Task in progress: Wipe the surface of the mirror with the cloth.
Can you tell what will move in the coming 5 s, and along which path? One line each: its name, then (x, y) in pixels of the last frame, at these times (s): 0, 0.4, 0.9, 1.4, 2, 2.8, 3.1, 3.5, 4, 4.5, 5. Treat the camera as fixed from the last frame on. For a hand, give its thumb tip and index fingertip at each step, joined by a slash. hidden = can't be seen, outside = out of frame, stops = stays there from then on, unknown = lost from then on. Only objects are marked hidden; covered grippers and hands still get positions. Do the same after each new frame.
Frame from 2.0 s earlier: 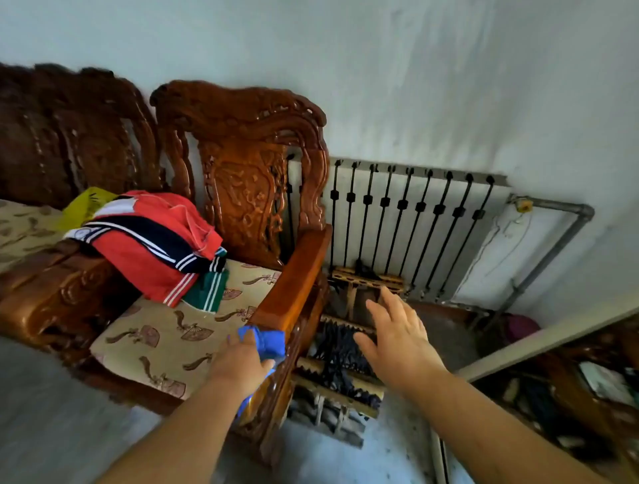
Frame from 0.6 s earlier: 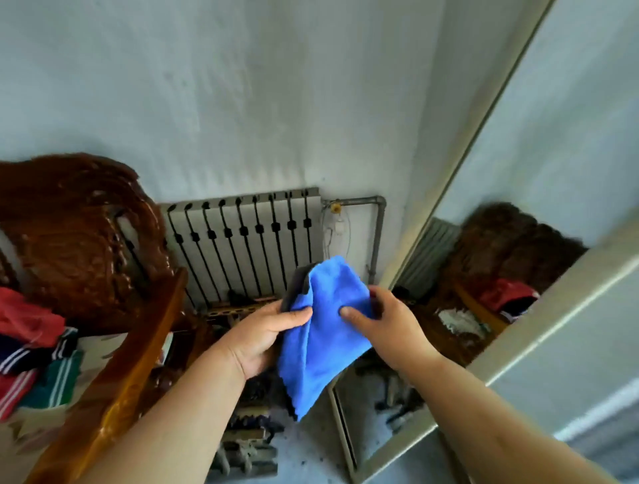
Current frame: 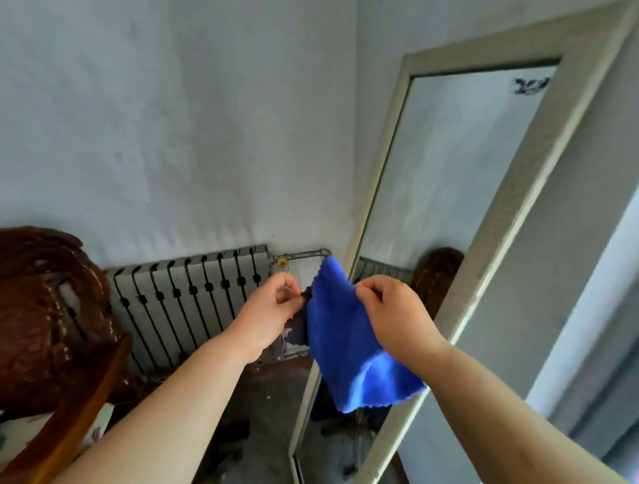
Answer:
blue cloth: (347, 341) (350, 279) (361, 293) (369, 277) (348, 262) (428, 202) (440, 200) (442, 153) (443, 137) (424, 150) (453, 167)
left hand: (302, 299)/(302, 299) (325, 262)/(326, 267) (323, 232)/(325, 239) (328, 244)/(372, 268) (322, 214)/(331, 210) (445, 189)/(429, 162) (472, 163)/(435, 153) (461, 123)/(453, 98) (471, 111)/(477, 76) (436, 112)/(419, 98) (485, 158)/(496, 115)
right hand: (360, 286)/(353, 298) (378, 229)/(371, 242) (394, 217)/(392, 238) (400, 190)/(393, 206) (378, 226)/(387, 187) (432, 192)/(452, 219) (509, 177)/(510, 176) (510, 203)/(529, 149) (491, 188)/(517, 146) (508, 196)/(528, 144) (514, 194)/(529, 142)

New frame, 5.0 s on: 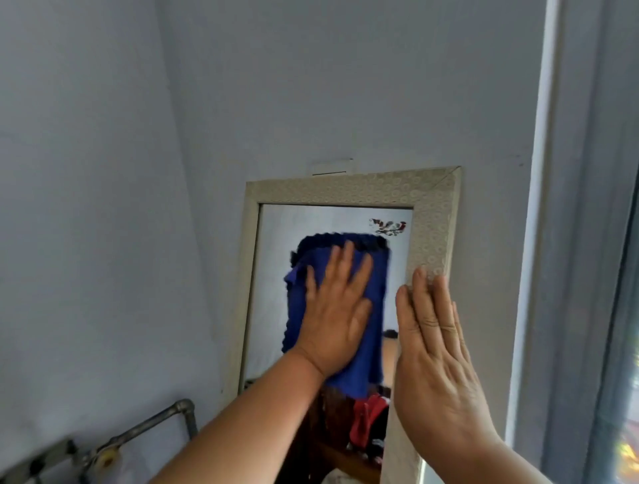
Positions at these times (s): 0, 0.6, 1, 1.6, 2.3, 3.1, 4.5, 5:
blue cloth: (335, 309) (361, 287) (365, 286) (354, 339) (352, 284) (282, 286) (293, 373) (354, 341)
left hand: (364, 293)/(362, 251) (399, 265)/(396, 219) (395, 269)/(394, 234) (392, 331)/(385, 285) (388, 267)/(377, 225) (290, 260)/(269, 240) (288, 338)/(261, 327) (400, 331)/(371, 284)
right hand: (418, 346)/(410, 284) (428, 346)/(417, 283) (424, 345)/(412, 286) (414, 357)/(411, 299) (397, 349)/(396, 295) (362, 356)/(398, 299) (403, 354)/(416, 301) (399, 389)/(416, 334)

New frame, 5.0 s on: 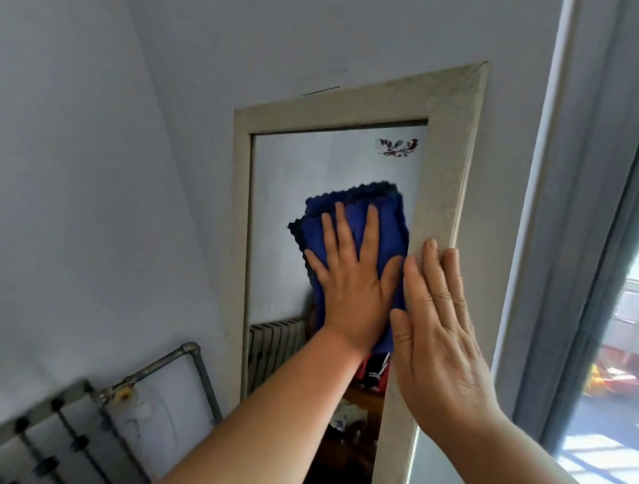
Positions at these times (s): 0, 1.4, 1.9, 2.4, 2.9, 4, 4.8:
blue cloth: (352, 267) (315, 369) (300, 381) (350, 322) (342, 284) (316, 417) (338, 363)
left hand: (398, 255)/(369, 210) (320, 340)/(287, 324) (280, 361)/(268, 329) (385, 309)/(352, 268) (370, 272)/(345, 230) (307, 379)/(279, 367) (371, 351)/(342, 306)
right hand: (398, 305)/(415, 253) (391, 340)/(411, 287) (427, 368)/(414, 296) (437, 405)/(413, 338) (413, 413)/(404, 349) (418, 422)/(409, 361) (386, 452)/(382, 406)

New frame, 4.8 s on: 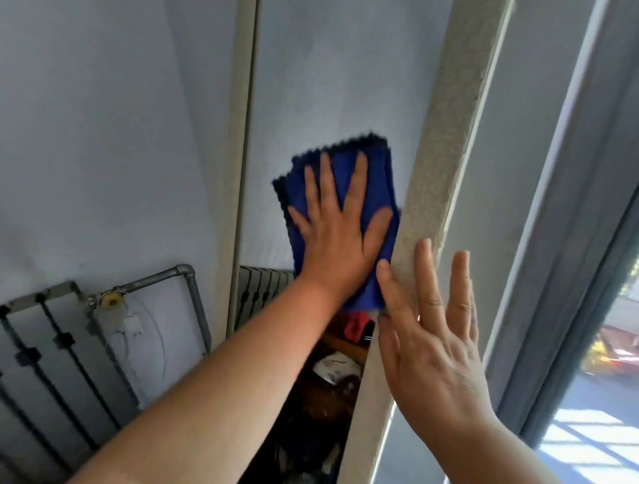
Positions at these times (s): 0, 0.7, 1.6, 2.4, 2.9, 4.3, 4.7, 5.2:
blue cloth: (340, 222) (304, 188) (328, 279) (329, 292) (337, 293) (318, 387) (272, 411) (265, 381)
left hand: (381, 204)/(351, 155) (333, 167)/(309, 125) (366, 257)/(335, 209) (362, 272)/(349, 231) (371, 278)/(364, 236) (352, 374)/(330, 327) (262, 381)/(242, 363) (254, 356)/(242, 333)
right hand: (388, 324)/(389, 262) (387, 298)/(411, 243) (336, 401)/(400, 329) (355, 430)/(398, 380) (357, 437)/(389, 385) (354, 465)/(380, 424) (356, 459)/(380, 420) (356, 465)/(375, 423)

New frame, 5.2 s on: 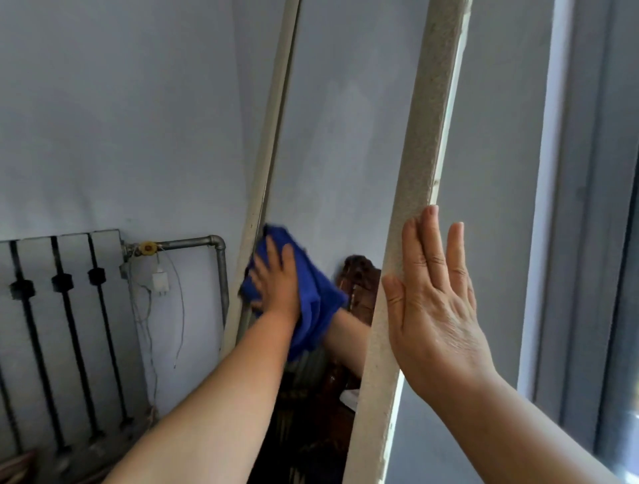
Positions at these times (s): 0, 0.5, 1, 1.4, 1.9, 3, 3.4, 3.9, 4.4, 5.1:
blue cloth: (288, 291) (297, 226) (332, 282) (312, 366) (292, 347) (312, 298) (314, 383) (293, 402) (266, 318) (281, 397)
left hand: (279, 250)/(269, 242) (309, 195)/(291, 174) (362, 254)/(341, 216) (326, 328)/(296, 305) (292, 302)/(270, 287) (333, 265)/(314, 233) (332, 337)/(302, 308) (301, 361)/(275, 334) (274, 295)/(262, 271) (282, 360)/(262, 339)
right hand: (392, 273)/(412, 219) (393, 284)/(401, 227) (401, 288)/(407, 233) (413, 318)/(411, 253) (388, 340)/(405, 285) (395, 345)/(398, 287) (392, 350)/(399, 293) (386, 387)/(379, 316) (378, 373)/(387, 315) (377, 404)/(377, 340)

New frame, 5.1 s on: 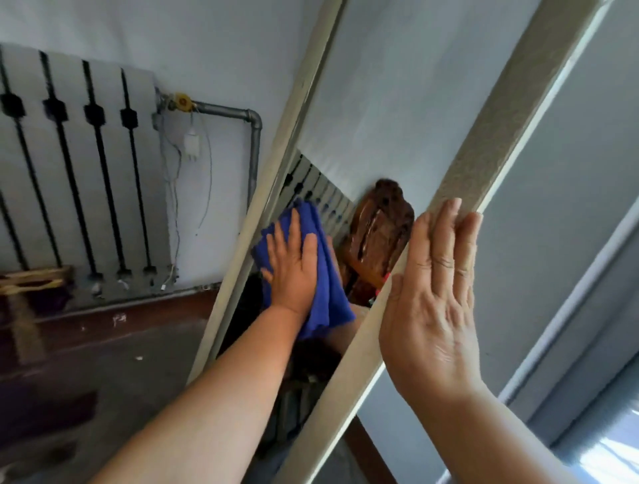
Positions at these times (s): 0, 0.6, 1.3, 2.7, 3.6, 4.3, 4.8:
blue cloth: (300, 269) (305, 331) (298, 313) (302, 287) (255, 389) (264, 399) (244, 387)
left hand: (308, 235)/(291, 212) (325, 290)/(303, 260) (319, 278)/(297, 250) (321, 262)/(314, 224) (253, 346)/(237, 330) (283, 364)/(277, 330) (245, 349)/(223, 341)
right hand: (409, 282)/(435, 213) (351, 336)/(376, 280) (323, 342)/(389, 295) (307, 376)/(383, 341) (290, 418)/(372, 381) (321, 416)/(375, 386) (297, 419)/(372, 383)

